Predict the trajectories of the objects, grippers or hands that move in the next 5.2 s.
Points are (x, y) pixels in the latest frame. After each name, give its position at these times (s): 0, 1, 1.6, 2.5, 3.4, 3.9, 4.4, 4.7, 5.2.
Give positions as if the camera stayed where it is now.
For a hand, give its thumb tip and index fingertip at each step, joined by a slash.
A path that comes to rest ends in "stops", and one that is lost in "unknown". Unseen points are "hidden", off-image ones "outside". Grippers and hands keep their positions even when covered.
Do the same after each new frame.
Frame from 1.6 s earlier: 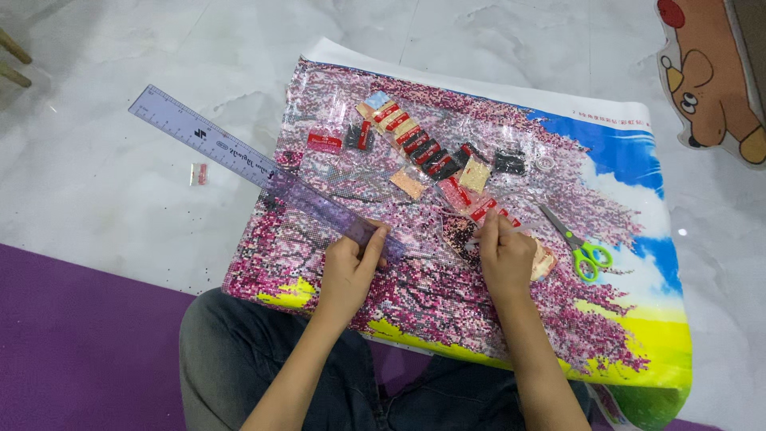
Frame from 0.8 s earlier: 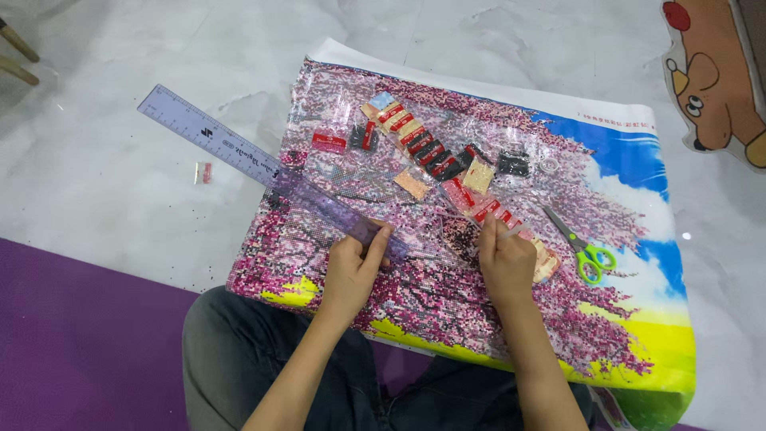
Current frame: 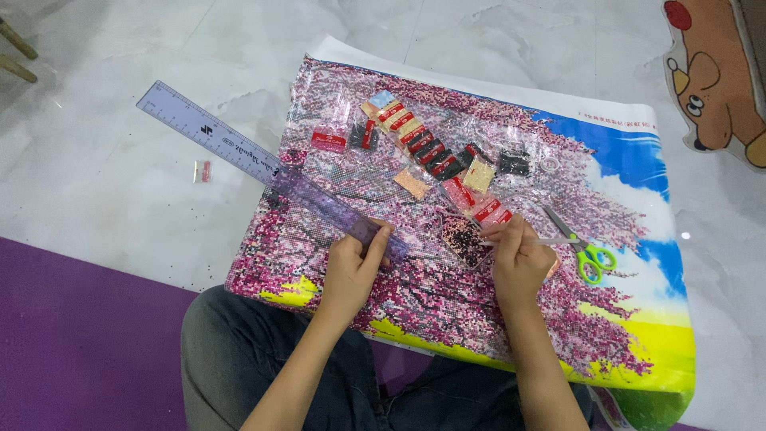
translucent purple ruler: (275, 174) (276, 174) (277, 172) (275, 173) (272, 175) (296, 157) stops
thin pale pink applicator pen: (517, 233) (505, 236) (536, 234) (505, 233) (490, 238) (456, 240) (451, 237) (444, 238) (454, 234)
right hand: (513, 216)/(488, 237) (493, 217)/(479, 239) (524, 212)/(494, 239) (488, 215)/(479, 237) (469, 216)/(449, 243) (433, 222)/(427, 246) stops

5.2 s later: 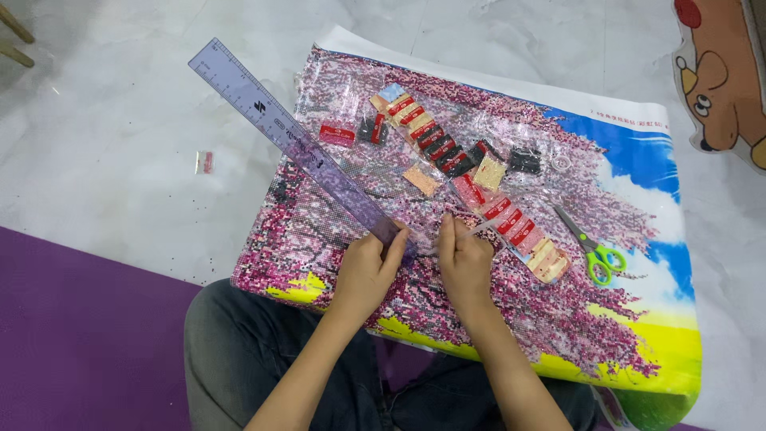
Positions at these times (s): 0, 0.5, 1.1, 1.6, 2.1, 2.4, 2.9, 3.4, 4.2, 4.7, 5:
translucent purple ruler: (305, 152) (303, 152) (304, 152) (306, 152) (306, 153) (297, 170) stops
thin pale pink applicator pen: (466, 233) (463, 234) (465, 233) (462, 236) (455, 245) (554, 238) (532, 238) (541, 235) stops
right hand: (442, 221)/(435, 245) (443, 221)/(436, 245) (444, 221)/(437, 245) (442, 221)/(435, 247) (434, 231)/(431, 254) (537, 210)/(515, 241) (508, 213)/(503, 241) (519, 210)/(505, 236) (520, 208)/(506, 237) (514, 211)/(503, 237) (514, 210)/(505, 238)

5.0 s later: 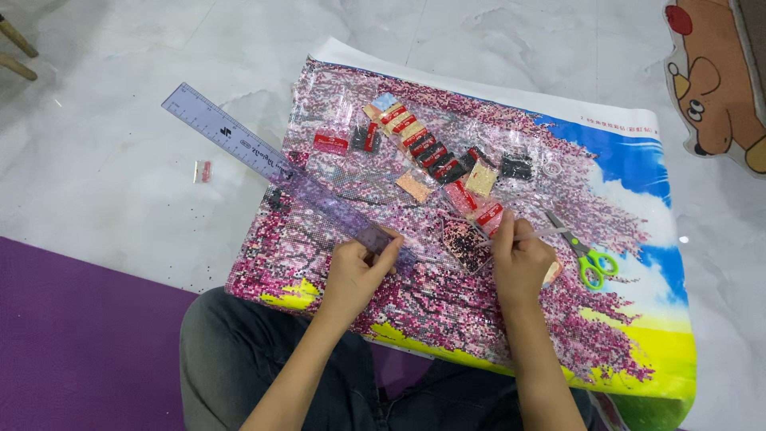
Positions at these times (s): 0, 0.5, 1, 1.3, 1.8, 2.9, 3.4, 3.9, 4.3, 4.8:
translucent purple ruler: (291, 178) (291, 179) (290, 178) (291, 178) (290, 179) (285, 175) (292, 163) stops
thin pale pink applicator pen: (527, 237) (522, 238) (522, 238) (520, 239) (524, 237) (476, 246) (456, 240) (451, 240) stops
left hand: (399, 250)/(401, 250) (394, 252)/(398, 252) (398, 247)/(402, 246) (399, 246)/(403, 245) (399, 246)/(402, 245) (387, 240)/(394, 243) stops
right hand: (504, 215)/(497, 243) (505, 218)/(495, 246) (505, 218)/(498, 248) (500, 219)/(495, 249) (505, 217)/(496, 243) (482, 216)/(461, 246) (435, 224)/(428, 256) (428, 227)/(426, 253) (421, 225)/(421, 255) (429, 226)/(428, 252)

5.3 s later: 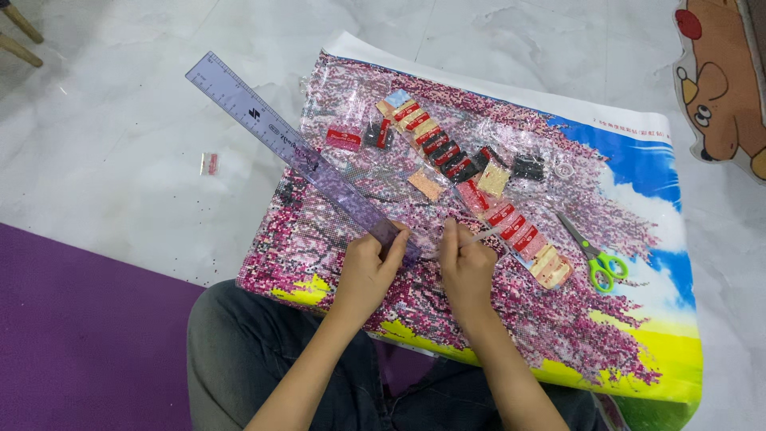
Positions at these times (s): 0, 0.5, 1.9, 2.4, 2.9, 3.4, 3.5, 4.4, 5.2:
translucent purple ruler: (306, 160) (306, 163) (306, 163) (279, 183) (280, 188) (282, 186) (282, 186) (287, 183) (290, 182)
thin pale pink applicator pen: (469, 239) (461, 240) (462, 236) (484, 274) (454, 285) (462, 283) (457, 286) (456, 231) (456, 233)
left hand: (403, 238)/(408, 240) (402, 237)/(408, 237) (403, 237)/(408, 238) (389, 229)/(400, 232) (380, 224)/(392, 226) (382, 224)/(394, 227) (383, 225)/(395, 227) stops
right hand: (445, 226)/(440, 252) (441, 226)/(438, 251) (441, 223)/(437, 249) (464, 248)/(458, 218) (437, 271)/(429, 241) (442, 263)/(431, 247) (440, 263)/(427, 247) (412, 259)/(454, 180) (413, 257)/(455, 185)

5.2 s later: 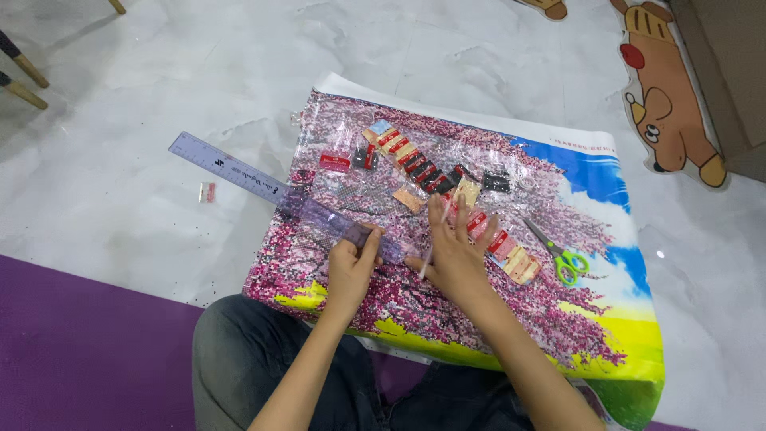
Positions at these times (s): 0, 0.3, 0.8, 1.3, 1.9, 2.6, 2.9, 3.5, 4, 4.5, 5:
translucent purple ruler: (290, 199) (290, 200) (290, 198) (295, 198) (309, 201) (306, 201) (307, 200) (307, 200) (305, 198) (291, 190) (314, 177)
thin pale pink applicator pen: (436, 237) (433, 239) (428, 240) (501, 239) (497, 243) (505, 242) (491, 244) (508, 242) (531, 248) (492, 251) (450, 242)
left hand: (376, 234)/(385, 237) (376, 234)/(385, 238) (378, 235)/(386, 238) (382, 237)/(389, 241) (386, 243)/(389, 251) (384, 245)/(389, 247) (384, 244)/(389, 248) (385, 243)/(390, 247) (384, 244)/(389, 248) (393, 246)/(396, 256) (400, 252)/(407, 249)
right hand: (400, 261)/(432, 196) (403, 260)/(431, 199) (397, 262)/(422, 199) (511, 221)/(470, 232) (480, 229)/(471, 252) (494, 228)/(473, 254) (475, 232)/(466, 258) (494, 227)/(475, 256) (542, 225)/(520, 247) (473, 230)/(464, 250) (429, 232)/(425, 258)

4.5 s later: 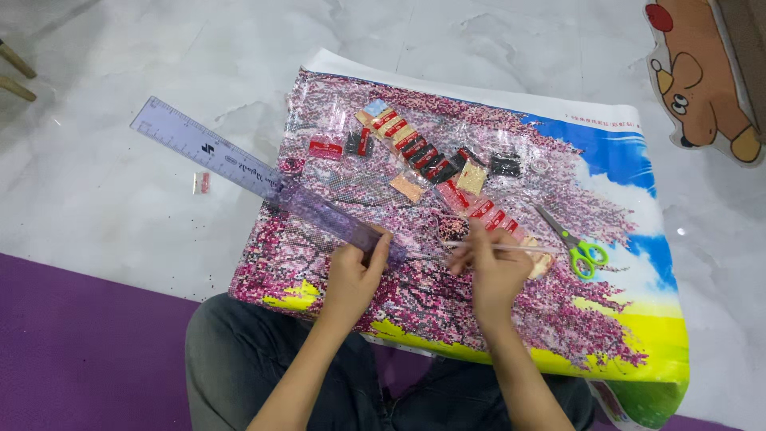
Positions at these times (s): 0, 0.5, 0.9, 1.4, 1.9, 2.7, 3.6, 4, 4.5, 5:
translucent purple ruler: (272, 183) (297, 168) (290, 170) (291, 171) (290, 171) (292, 171) (280, 193) stops
thin pale pink applicator pen: (498, 247) (451, 236) (447, 237) (454, 237) (451, 237) (443, 240) (507, 238) (527, 231) (511, 236) (533, 236)
right hand: (476, 223)/(466, 245) (428, 225)/(425, 253) (427, 225)/(425, 251) (432, 223)/(426, 248) (426, 226)/(422, 255) (424, 229)/(424, 256) (489, 220)/(486, 247) (510, 213)/(492, 240) (491, 216)/(487, 243) (515, 211)/(494, 240)

